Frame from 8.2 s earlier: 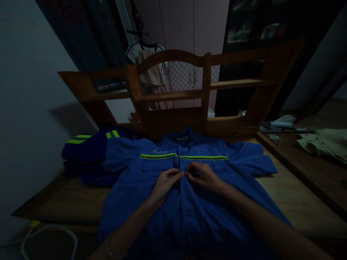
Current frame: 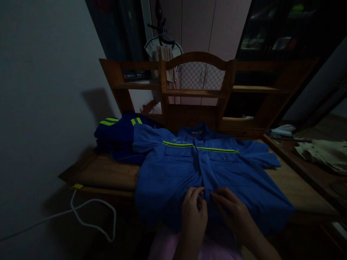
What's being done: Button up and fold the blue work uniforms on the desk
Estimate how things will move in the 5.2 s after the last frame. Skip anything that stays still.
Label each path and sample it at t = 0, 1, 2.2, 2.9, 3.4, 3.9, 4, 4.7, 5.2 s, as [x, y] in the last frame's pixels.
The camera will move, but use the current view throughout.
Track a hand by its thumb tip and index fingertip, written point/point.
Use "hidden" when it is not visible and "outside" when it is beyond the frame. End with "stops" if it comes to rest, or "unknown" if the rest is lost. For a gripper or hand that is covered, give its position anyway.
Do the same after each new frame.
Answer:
left hand: [200, 198]/[207, 190] [222, 209]/[217, 188] [208, 188]/[206, 186] [202, 187]/[205, 181] [204, 194]/[210, 194] [206, 183]/[208, 181] [206, 183]/[208, 181] [205, 185]/[209, 183] [211, 185]/[210, 184]
right hand: [218, 203]/[209, 194] [230, 203]/[221, 193] [219, 212]/[212, 198] [224, 199]/[226, 184] [222, 195]/[218, 191] [216, 186]/[215, 186] [216, 185]/[214, 185] [215, 188]/[210, 182] [217, 190]/[215, 187]

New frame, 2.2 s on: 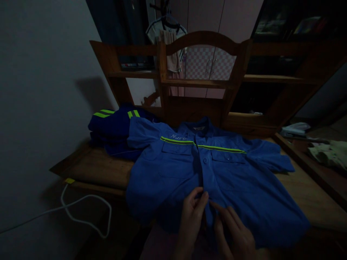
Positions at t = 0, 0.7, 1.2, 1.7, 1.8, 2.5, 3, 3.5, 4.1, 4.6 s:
left hand: [207, 194]/[205, 190] [200, 193]/[204, 186] [202, 200]/[209, 201] [205, 188]/[208, 186] [205, 188]/[207, 185] [204, 190]/[208, 188] [210, 192]/[210, 190] [208, 190]/[208, 190] [213, 197]/[209, 193] [210, 194]/[208, 192]
right hand: [218, 223]/[211, 206] [224, 208]/[229, 190] [222, 204]/[218, 199] [216, 193]/[215, 192] [216, 192]/[214, 191] [215, 195]/[209, 187] [218, 198]/[215, 194] [216, 198]/[215, 196] [217, 197]/[215, 194] [215, 194]/[215, 193]

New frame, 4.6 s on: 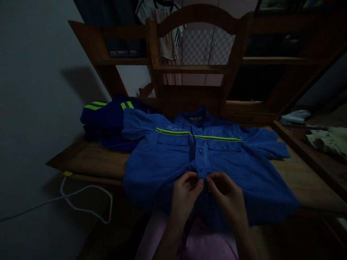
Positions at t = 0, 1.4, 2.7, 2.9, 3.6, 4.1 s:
blue short-sleeved work shirt: [203, 165] [202, 165] [202, 168] [203, 167] [201, 165] [203, 144]
left hand: [204, 181]/[202, 179] [202, 180]/[200, 176] [202, 183]/[204, 181] [201, 185]/[206, 184] [149, 145]/[148, 143] [147, 100]/[147, 102]
right hand: [209, 181]/[209, 180] [209, 183]/[206, 180] [212, 179]/[211, 184] [211, 180]/[208, 183] [256, 156]/[254, 151] [266, 113]/[264, 111]

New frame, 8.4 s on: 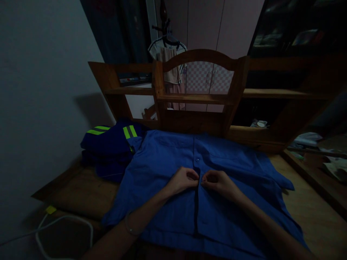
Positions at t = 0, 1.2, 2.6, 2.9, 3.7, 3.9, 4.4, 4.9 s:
left hand: [199, 184]/[200, 181] [201, 186]/[199, 182] [206, 181]/[203, 178] [205, 182]/[202, 180] [205, 181]/[201, 178] stops
right hand: [202, 184]/[203, 182] [203, 187]/[204, 185] [207, 182]/[207, 178] [209, 180]/[207, 180] [209, 184]/[207, 183] [207, 183]/[205, 181] [206, 182]/[205, 180] [207, 180]/[206, 181]

